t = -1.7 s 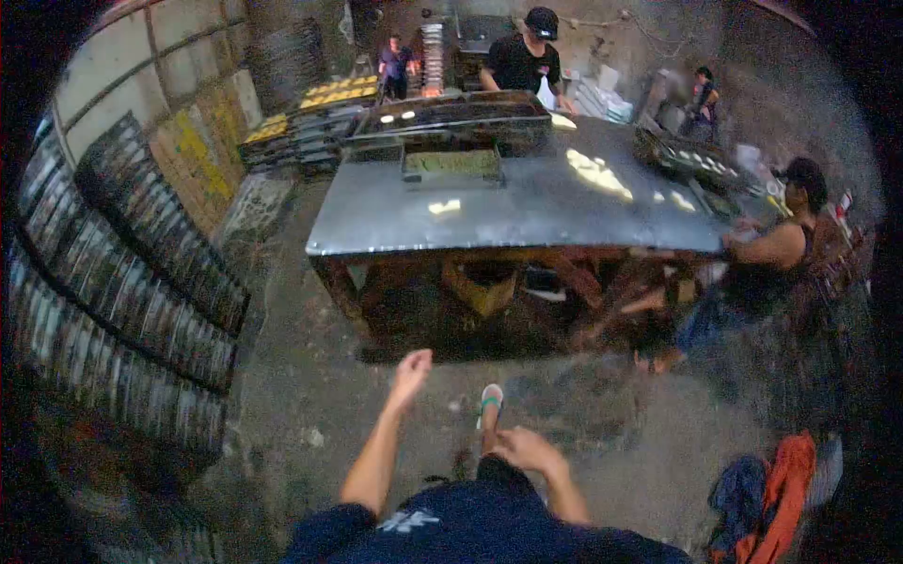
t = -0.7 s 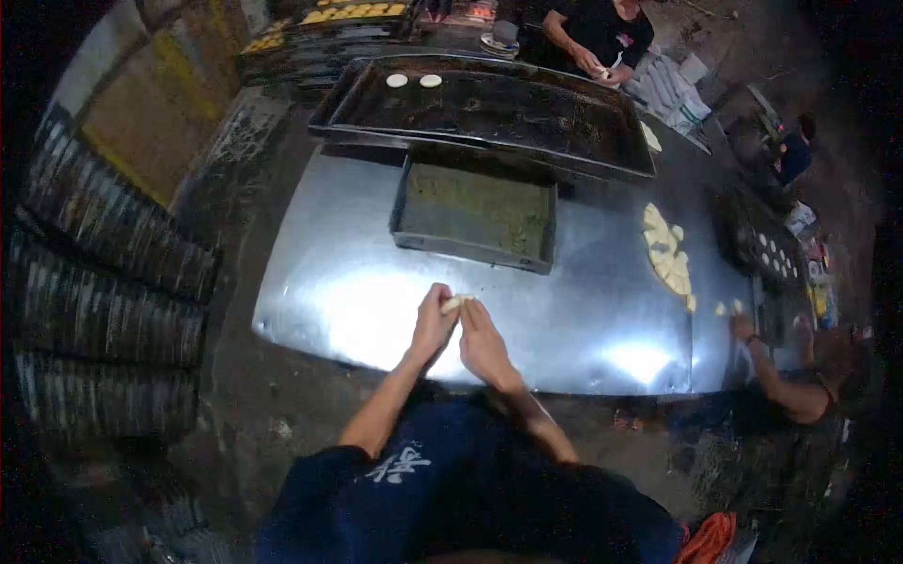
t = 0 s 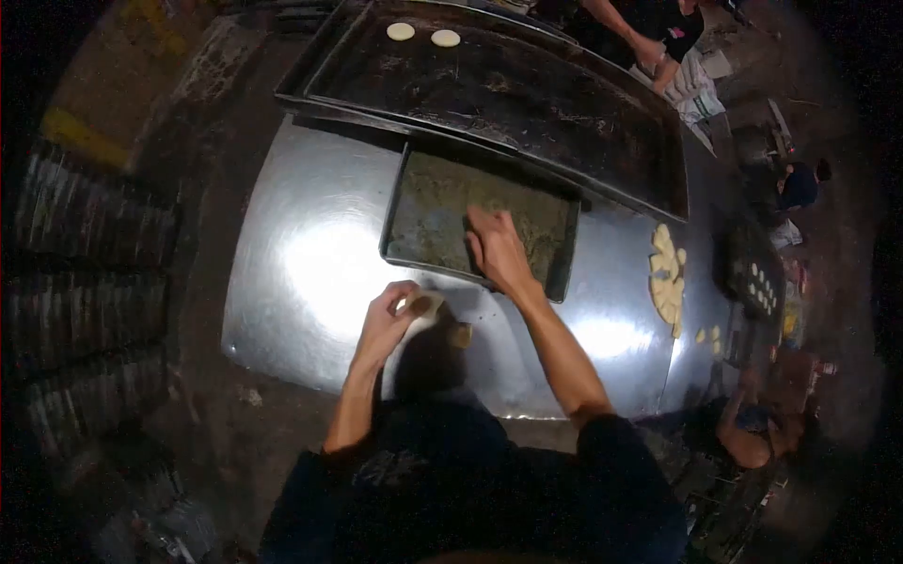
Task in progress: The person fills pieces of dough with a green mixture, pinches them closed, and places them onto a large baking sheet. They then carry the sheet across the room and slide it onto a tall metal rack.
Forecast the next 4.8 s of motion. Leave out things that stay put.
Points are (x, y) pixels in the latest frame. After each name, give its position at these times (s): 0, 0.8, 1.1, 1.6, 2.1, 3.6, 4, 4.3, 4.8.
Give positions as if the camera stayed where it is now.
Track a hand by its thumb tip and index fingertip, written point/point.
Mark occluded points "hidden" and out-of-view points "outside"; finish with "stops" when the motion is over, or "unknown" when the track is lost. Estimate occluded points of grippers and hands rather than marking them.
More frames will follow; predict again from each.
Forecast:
pale yellow dough piece: (422, 306) (448, 235) (436, 264) (479, 255) (561, 261) (593, 357) (569, 356) (609, 297) (666, 190)
pale yellow dough piece: (461, 336) (461, 336) (461, 336) (461, 336) (461, 336) (461, 336) (461, 336) (458, 335) (482, 322)
left hand: (422, 304)/(419, 291) (433, 230)/(443, 231) (424, 264)/(432, 258) (473, 252)/(481, 254) (565, 260)/(562, 256) (608, 347)/(604, 329) (476, 360)/(467, 342) (455, 337)/(442, 323) (486, 329)/(483, 312)
right hand: (475, 236)/(470, 217) (508, 219)/(504, 210) (508, 238)/(498, 224) (518, 253)/(518, 233) (573, 277)/(579, 258) (610, 366)/(613, 355) (589, 324)/(598, 319) (560, 331)/(565, 321) (668, 197)/(674, 190)

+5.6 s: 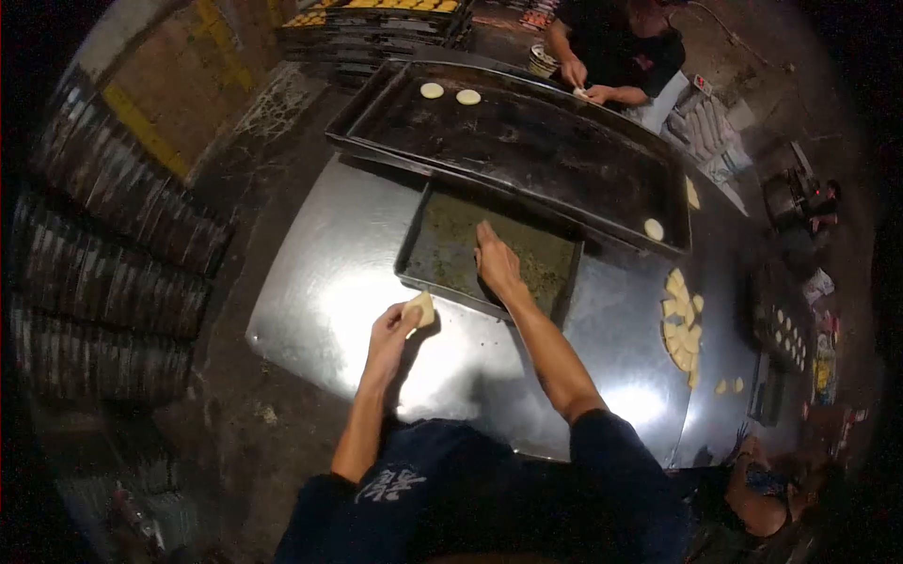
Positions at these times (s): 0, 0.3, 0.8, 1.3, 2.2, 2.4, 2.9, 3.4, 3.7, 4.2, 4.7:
pale yellow dough piece: (420, 309) (398, 309) (475, 272) (496, 273) (508, 315) (544, 356) (568, 396) (566, 392) (634, 212) (608, 206) (608, 206)
left hand: (419, 311)/(422, 308) (394, 310)/(403, 307) (472, 268)/(483, 272) (496, 276)/(499, 273) (511, 301)/(514, 301) (550, 346)/(554, 332) (468, 379)/(468, 366) (450, 351)/(454, 343) (409, 303)/(413, 298) (430, 298)/(435, 292) (490, 344)/(490, 334)
right hand: (482, 250)/(481, 227) (481, 248)/(479, 241) (486, 285)/(487, 267) (509, 285)/(513, 262) (525, 329)/(531, 312) (563, 366)/(564, 357) (597, 355)/(613, 351) (564, 395)/(568, 385) (640, 215)/(642, 208) (622, 358)/(619, 357) (683, 364)/(676, 368)

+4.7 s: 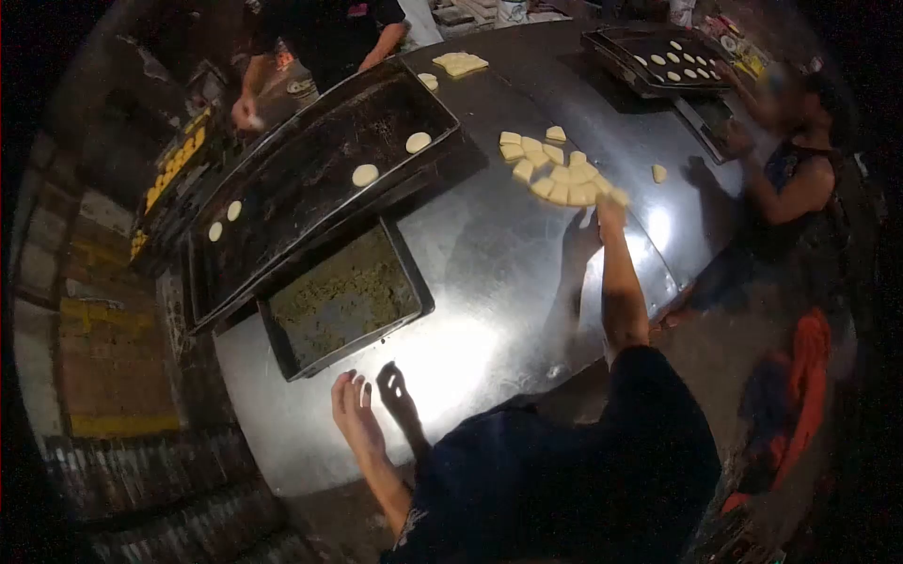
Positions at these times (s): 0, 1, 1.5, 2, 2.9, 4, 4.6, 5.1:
pale yellow dough piece: (617, 199) (385, 376) (319, 420) (320, 368) (355, 340) (480, 350) (470, 340) (309, 212)
left hand: (347, 385)/(347, 375) (378, 384)/(372, 370) (301, 424)/(311, 412) (300, 374)/(316, 365) (339, 353)/(339, 331) (384, 380)/(387, 365) (322, 404)/(329, 396) (286, 398)/(291, 391)
right hand: (597, 195)/(597, 204) (380, 379)/(378, 369) (336, 299)/(321, 286) (330, 317)/(326, 308) (360, 335)/(351, 321) (480, 333)/(488, 325) (468, 348)/(468, 331) (303, 224)/(307, 222)

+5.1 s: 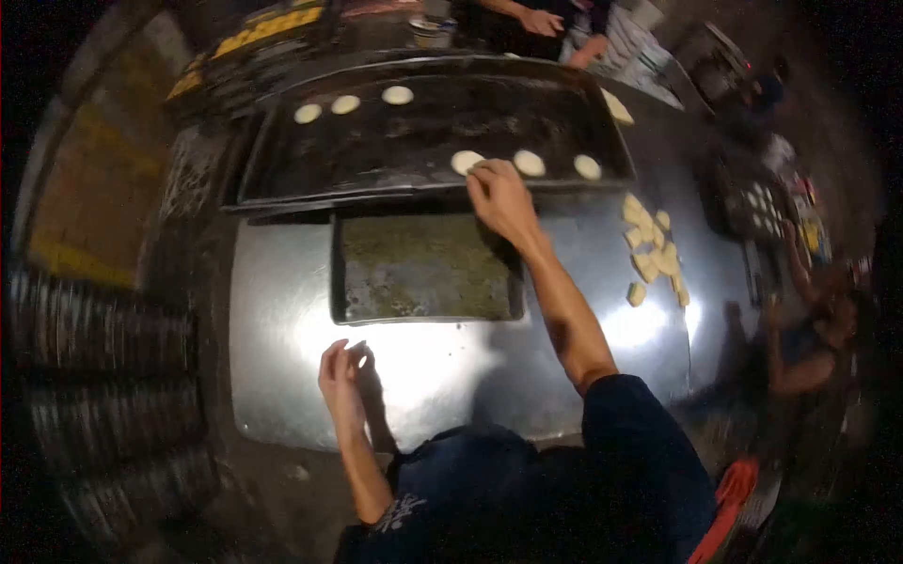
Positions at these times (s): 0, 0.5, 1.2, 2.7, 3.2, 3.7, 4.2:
pale yellow dough piece: (636, 293) (631, 294) (383, 386) (447, 288) (463, 291) (566, 344) (556, 351)
left hand: (342, 350)/(346, 342) (447, 349)/(446, 336) (384, 381)/(386, 375) (439, 291)/(438, 271) (446, 281)/(455, 280) (485, 307)/(460, 278) (425, 369)/(418, 357)
right hand: (476, 178)/(476, 176) (631, 292)/(633, 292) (424, 268)/(415, 245) (455, 283)/(447, 268) (468, 293)/(466, 283) (568, 345)/(568, 341) (557, 304)/(569, 299)

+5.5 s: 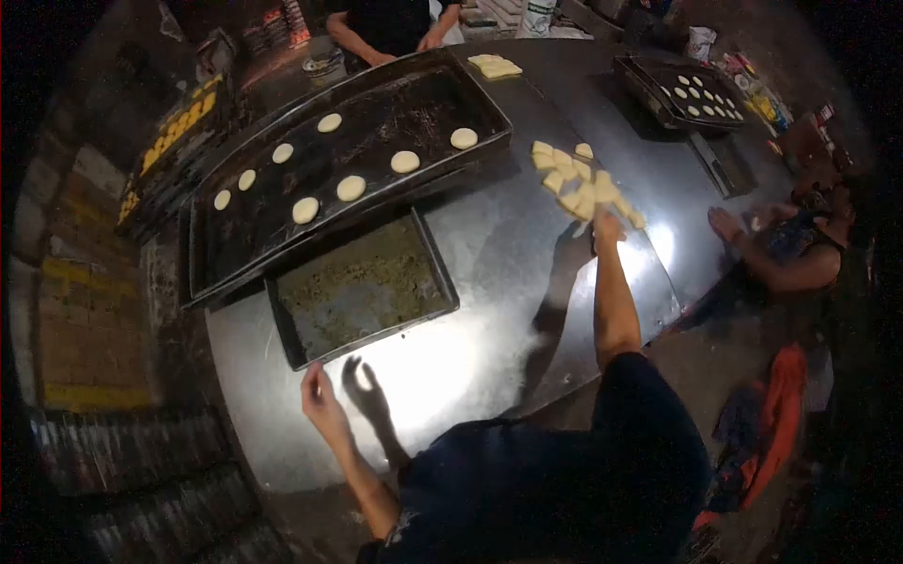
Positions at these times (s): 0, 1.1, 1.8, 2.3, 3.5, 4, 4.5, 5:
pale yellow dough piece: (590, 214) (326, 385) (358, 306) (365, 293) (518, 332) (494, 338) (262, 234) (268, 233)
left hand: (320, 374)/(318, 365) (314, 392)/(320, 383) (341, 309)/(355, 303) (347, 302)/(350, 292) (405, 360)/(402, 347) (334, 387)/(339, 377) (276, 398)/(279, 390) (316, 372)/(318, 364)
right hand: (594, 212)/(601, 215) (362, 279)/(360, 273) (360, 314)/(351, 297) (356, 295)/(348, 283) (526, 285)/(535, 278) (493, 341)/(492, 328) (263, 255)/(270, 246) (585, 206)/(592, 211)

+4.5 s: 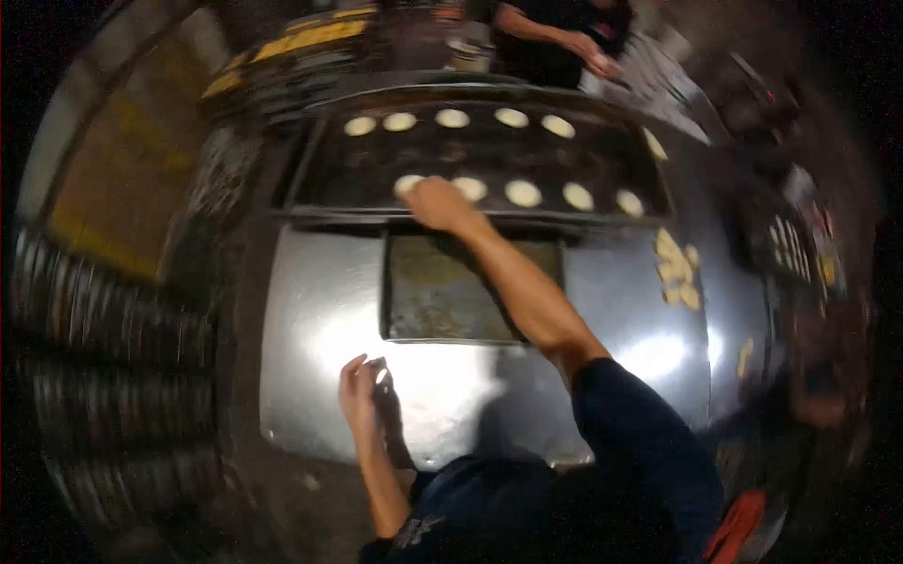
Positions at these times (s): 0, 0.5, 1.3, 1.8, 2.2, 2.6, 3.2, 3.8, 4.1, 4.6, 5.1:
pale yellow dough piece: hidden (669, 295) (432, 354) (411, 353) (459, 293) (481, 296) (469, 291) (538, 311) (571, 356) (575, 356) (518, 287)
left hand: (364, 365)/(366, 356) (434, 359)/(431, 349) (450, 380)/(445, 374) (397, 372)/(401, 364) (452, 314)/(464, 311) (493, 315)/(494, 313) (470, 317)/(489, 304) (570, 348)/(570, 340) (582, 382)/(578, 361) (492, 408)/(492, 395) (388, 386)/(392, 376)
right hand: (410, 210)/(417, 203) (679, 304)/(681, 309) (473, 325)/(467, 307) (460, 282)/(452, 272) (480, 331)/(472, 311) (513, 330)/(508, 303) (510, 319)/(504, 309) (594, 363)/(593, 351) (600, 381)/(595, 383) (585, 339)/(591, 333) (506, 330)/(502, 304)

